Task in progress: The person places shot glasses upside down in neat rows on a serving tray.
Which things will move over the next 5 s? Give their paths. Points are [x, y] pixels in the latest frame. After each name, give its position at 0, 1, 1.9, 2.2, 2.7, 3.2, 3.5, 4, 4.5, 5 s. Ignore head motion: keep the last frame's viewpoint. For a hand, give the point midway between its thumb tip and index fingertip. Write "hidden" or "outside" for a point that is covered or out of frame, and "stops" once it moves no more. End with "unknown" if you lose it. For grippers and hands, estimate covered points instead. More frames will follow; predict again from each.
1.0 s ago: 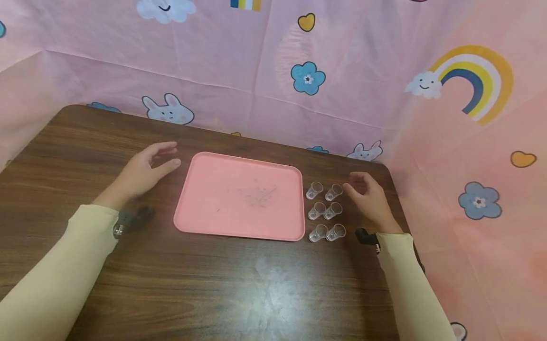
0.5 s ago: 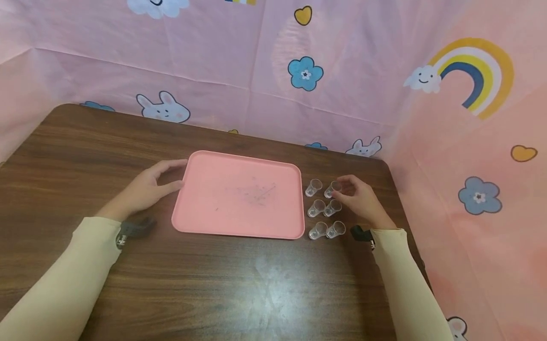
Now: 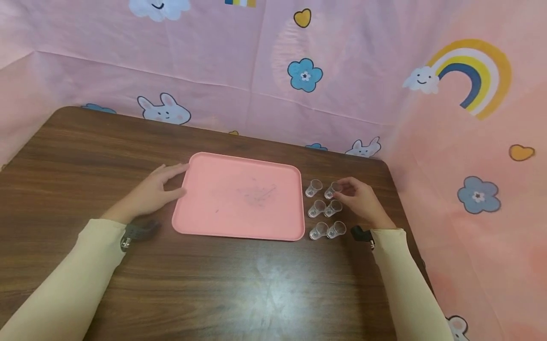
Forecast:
clear shot glass: [332, 189] [337, 180] [304, 175] [295, 173] [286, 175] [288, 178] [286, 175] [292, 178] [289, 188] [285, 193]
right hand: [327, 190] [331, 182] [297, 176] [288, 174] [279, 177] [272, 182] [277, 178] [278, 179] [277, 189] [274, 192]

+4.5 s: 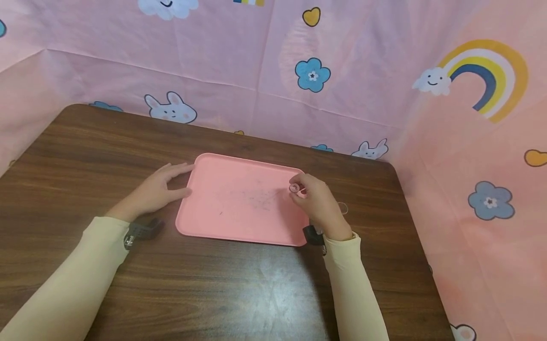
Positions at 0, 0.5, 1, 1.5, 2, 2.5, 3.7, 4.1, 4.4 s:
clear shot glass: [318, 191] [318, 191] [318, 191] [320, 191] [319, 190] [319, 190] [321, 188] [324, 181] [320, 180]
right hand: [282, 190] [280, 193] [324, 170] [313, 185] [312, 187] [311, 189] [313, 187] [319, 178] [307, 175]

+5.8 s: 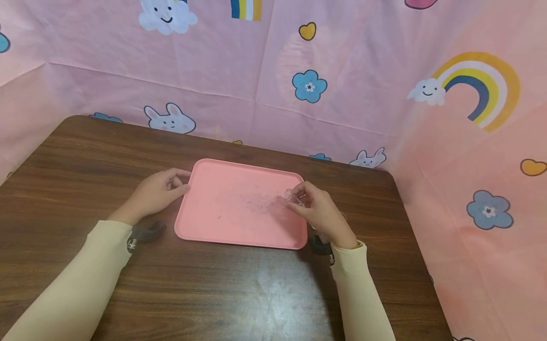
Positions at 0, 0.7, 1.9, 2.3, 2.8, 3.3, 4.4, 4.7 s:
clear shot glass: [295, 194] [299, 193] [297, 199] [287, 210] [287, 214] [283, 217] stops
right hand: [281, 201] [292, 194] [283, 201] [275, 212] [275, 214] [314, 193] [326, 221] [325, 223]

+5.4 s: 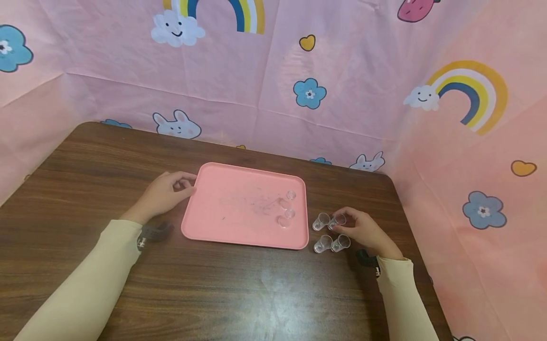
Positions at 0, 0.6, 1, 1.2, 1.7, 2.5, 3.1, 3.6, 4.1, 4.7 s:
clear shot glass: [337, 221] [338, 219] [346, 198] [342, 192] [324, 175] [322, 174] [299, 169] [304, 174] [292, 178] [288, 182]
right hand: [324, 224] [326, 221] [333, 199] [328, 193] [312, 177] [314, 175] [297, 169] [296, 169] [281, 175] [291, 176]

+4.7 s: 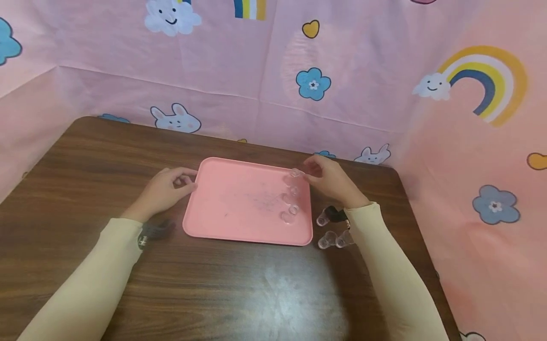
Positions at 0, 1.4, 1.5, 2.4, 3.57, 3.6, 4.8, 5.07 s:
clear shot glass: [324, 218] [325, 217] [325, 217] [326, 217] [305, 194] [303, 194] [237, 196] [242, 197]
right hand: [294, 171] [316, 216] [317, 216] [317, 217] [297, 194] [296, 194] [230, 195] [227, 202]

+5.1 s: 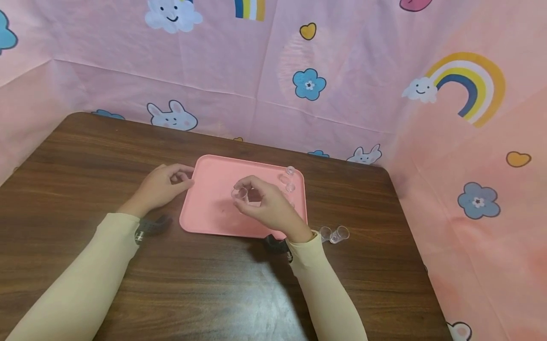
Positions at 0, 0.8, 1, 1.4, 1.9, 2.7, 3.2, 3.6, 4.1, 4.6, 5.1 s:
clear shot glass: [240, 193] [238, 194] [240, 194] [246, 191] [233, 199] [230, 204] stops
clear shot glass: [324, 233] [324, 233] [324, 233] [324, 233] [324, 233] [324, 233] [324, 233] [323, 235] [322, 234] [323, 235] [326, 222]
right hand: [226, 197] [229, 195] [234, 194] [232, 191] [224, 197] [257, 200] [319, 218] [313, 235] [311, 236] [312, 237] [316, 223]

